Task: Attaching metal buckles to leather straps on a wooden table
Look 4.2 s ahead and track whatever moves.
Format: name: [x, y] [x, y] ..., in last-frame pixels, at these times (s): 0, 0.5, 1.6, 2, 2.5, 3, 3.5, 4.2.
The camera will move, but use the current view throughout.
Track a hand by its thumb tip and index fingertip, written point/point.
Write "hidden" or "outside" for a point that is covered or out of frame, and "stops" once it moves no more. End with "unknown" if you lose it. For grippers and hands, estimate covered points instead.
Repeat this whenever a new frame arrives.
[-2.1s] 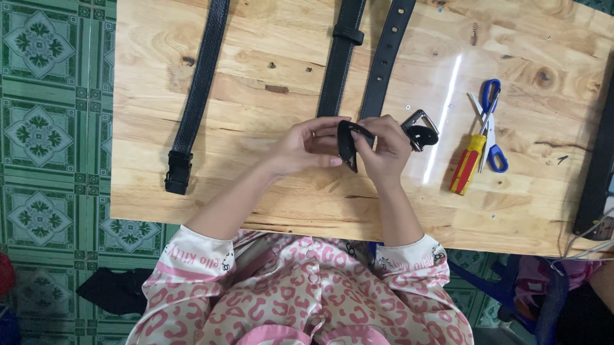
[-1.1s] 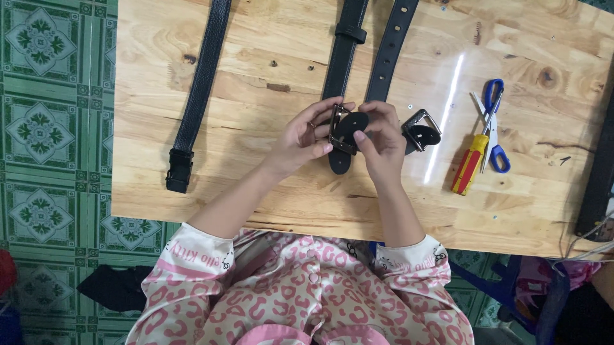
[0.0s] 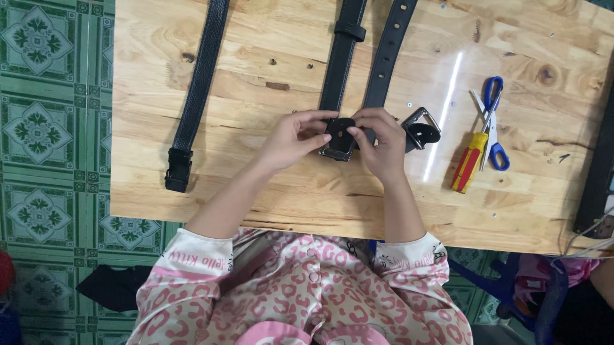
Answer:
black oval leather tab: [341, 135] [342, 137] [355, 143] [348, 147] [346, 142] [345, 138] [359, 142] [348, 150]
square metal buckle: [336, 144] [337, 143] [339, 151] [334, 135] [330, 125] [329, 120] [336, 128] [336, 161]
left hand: [330, 140]/[335, 113] [329, 138]/[331, 116] [337, 139]/[336, 125] [333, 130]/[333, 122] [327, 120]/[320, 112] [319, 113]/[313, 109] [326, 120]/[320, 114] [334, 152]/[340, 134]
right hand: [350, 124]/[353, 126] [354, 123]/[352, 125] [353, 130]/[350, 130] [353, 127]/[350, 132] [353, 125]/[349, 127] [355, 120]/[352, 123] [367, 120]/[364, 128] [345, 133]/[349, 133]

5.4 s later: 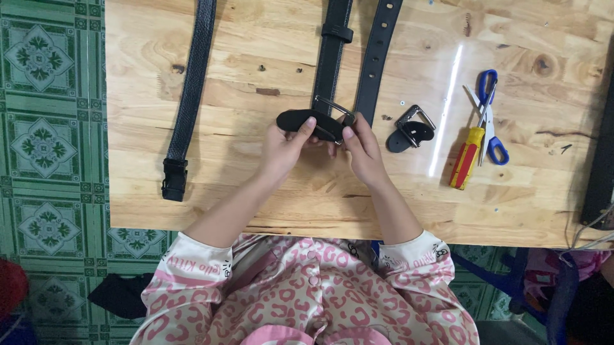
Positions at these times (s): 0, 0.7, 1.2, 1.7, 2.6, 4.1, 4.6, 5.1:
black oval leather tab: [309, 125] [314, 128] [337, 137] [309, 125] [313, 128] [325, 139] [330, 139] [319, 133]
square metal buckle: [333, 117] [337, 118] [353, 131] [327, 122] [335, 120] [336, 150] [313, 147] [310, 141]
left hand: [313, 121]/[312, 119] [318, 125]/[315, 121] [339, 144]/[332, 140] [316, 122]/[310, 118] [319, 124]/[314, 125] [336, 143]/[333, 131] [332, 142]/[329, 127] [316, 130]/[320, 119]
right hand: [346, 127]/[332, 126] [344, 130]/[346, 132] [353, 118]/[362, 129] [345, 137]/[345, 133] [341, 132]/[352, 117] [339, 155]/[355, 150] [343, 142]/[345, 135] [342, 135]/[345, 130]

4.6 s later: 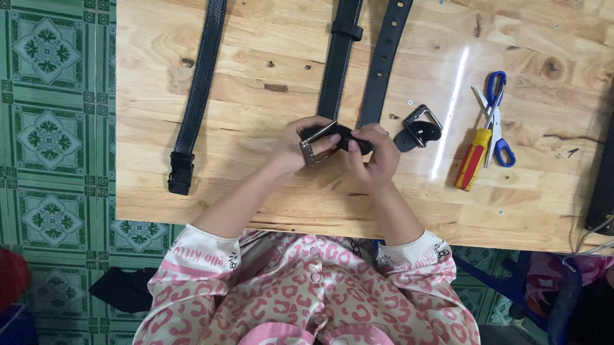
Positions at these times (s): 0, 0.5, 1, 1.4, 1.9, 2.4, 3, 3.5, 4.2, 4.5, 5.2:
black oval leather tab: [338, 135] [327, 129] [325, 136] [321, 128] [224, 59] [208, 58] [278, 84] [283, 88] [276, 81] [299, 97] [324, 120]
square metal buckle: [320, 143] [317, 137] [328, 149] [322, 144] [242, 77] [225, 72] [282, 103] [285, 108] [280, 103] [301, 119] [319, 138]
small metal screw: [272, 63] [272, 63] [272, 63] [272, 63] [272, 63] [272, 63] hidden hidden hidden hidden [362, 102]
left hand: [339, 139]/[336, 124] [324, 126]/[328, 115] [329, 133]/[330, 124] [323, 128]/[323, 121] [227, 59]/[214, 82] [205, 56]/[206, 48] [284, 79]/[281, 74] [283, 83]/[285, 80] [271, 77]/[272, 80] [296, 87]/[295, 92] [329, 110]/[323, 120]
right hand: [351, 138]/[353, 132] [349, 132]/[353, 127] [334, 141]/[338, 124] [340, 130]/[341, 120] [351, 112]/[351, 107] [283, 73]/[278, 57] [320, 110]/[325, 106] [356, 115]/[356, 112] [385, 130]/[386, 127] [397, 134]/[398, 131] [365, 104]/[367, 98]

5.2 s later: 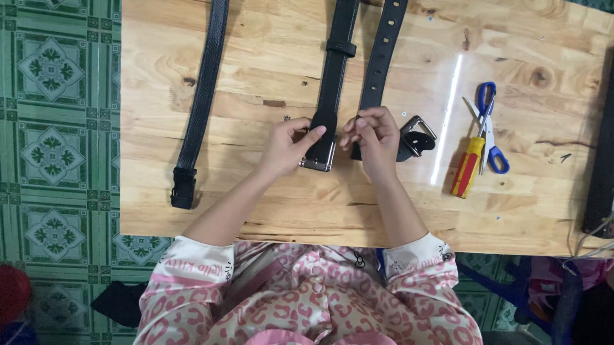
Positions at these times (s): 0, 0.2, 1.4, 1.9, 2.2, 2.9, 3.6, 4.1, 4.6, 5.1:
black oval leather tab: [321, 136] [325, 141] [327, 148] [326, 147] [317, 130] [318, 132] [322, 142] [326, 141] [326, 150] [327, 147]
left hand: [326, 127]/[321, 136] [333, 134]/[323, 144] [329, 137]/[325, 143] [329, 138]/[324, 138] [315, 120]/[315, 124] [316, 121]/[316, 123] [327, 130]/[329, 129] [326, 135]/[326, 132] [333, 144]/[334, 141] [332, 141]/[331, 138]
right hand: [360, 120]/[362, 114] [353, 123]/[356, 118] [342, 130]/[341, 119] [338, 136]/[341, 127] [348, 123]/[347, 116] [336, 133]/[335, 129] [346, 129]/[347, 123] [346, 135]/[350, 127] [338, 141]/[342, 136] [339, 141]/[346, 129]

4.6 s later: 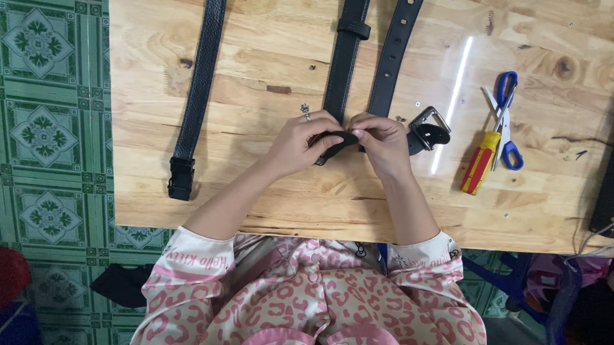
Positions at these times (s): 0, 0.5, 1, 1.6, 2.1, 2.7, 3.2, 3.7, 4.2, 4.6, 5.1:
black oval leather tab: [335, 143] [336, 140] [329, 138] [342, 139] [339, 141] [339, 142] [335, 144] [322, 117] [328, 118] [325, 127] [324, 129]
square metal buckle: [324, 154] [325, 155] [318, 158] [330, 155] [327, 158] [326, 164] [324, 165] [319, 143] [322, 150] [313, 145] [321, 145]
left hand: [342, 137]/[344, 134] [341, 134]/[340, 130] [333, 130]/[335, 129] [345, 141]/[345, 133] [341, 139]/[344, 131] [341, 141]/[343, 126] [340, 133]/[338, 130] [313, 105]/[313, 108] [325, 114]/[325, 116] [322, 109]/[323, 110] [325, 118]/[325, 120]
right hand: [347, 133]/[351, 127] [348, 132]/[357, 120] [344, 135]/[360, 106] [353, 130]/[372, 106] [352, 128]/[370, 110] [352, 125]/[369, 109] [347, 127]/[360, 108] [325, 143]/[326, 131] [340, 140]/[336, 133] [327, 146]/[324, 139] [318, 151]/[331, 142]

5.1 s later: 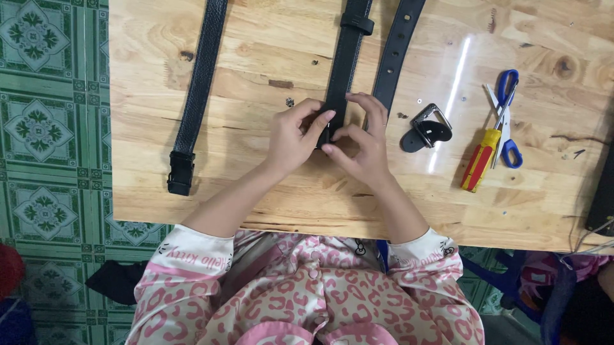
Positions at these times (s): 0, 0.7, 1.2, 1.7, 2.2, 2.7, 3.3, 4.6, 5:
black oval leather tab: [327, 125] [330, 122] [335, 119] [315, 101] [295, 88] [317, 112] [300, 109] [325, 140] [327, 141]
square metal buckle: [324, 140] [323, 144] [340, 139] [351, 138] [355, 132] [378, 117] [357, 126] [365, 131] [364, 131]
left hand: [328, 113]/[329, 115] [326, 107]/[327, 109] [327, 107]/[326, 109] [304, 86]/[304, 88] [281, 75]/[286, 78] [315, 95]/[309, 94] [296, 80]/[298, 92] [321, 108]/[327, 119] [319, 106]/[320, 121]
right hand: [322, 146]/[334, 138] [334, 143]/[340, 135] [346, 125]/[349, 132] [351, 120]/[351, 131] [372, 123]/[339, 108] [398, 119]/[372, 85] [337, 132]/[344, 115] [349, 123]/[345, 118] [347, 123]/[345, 120]

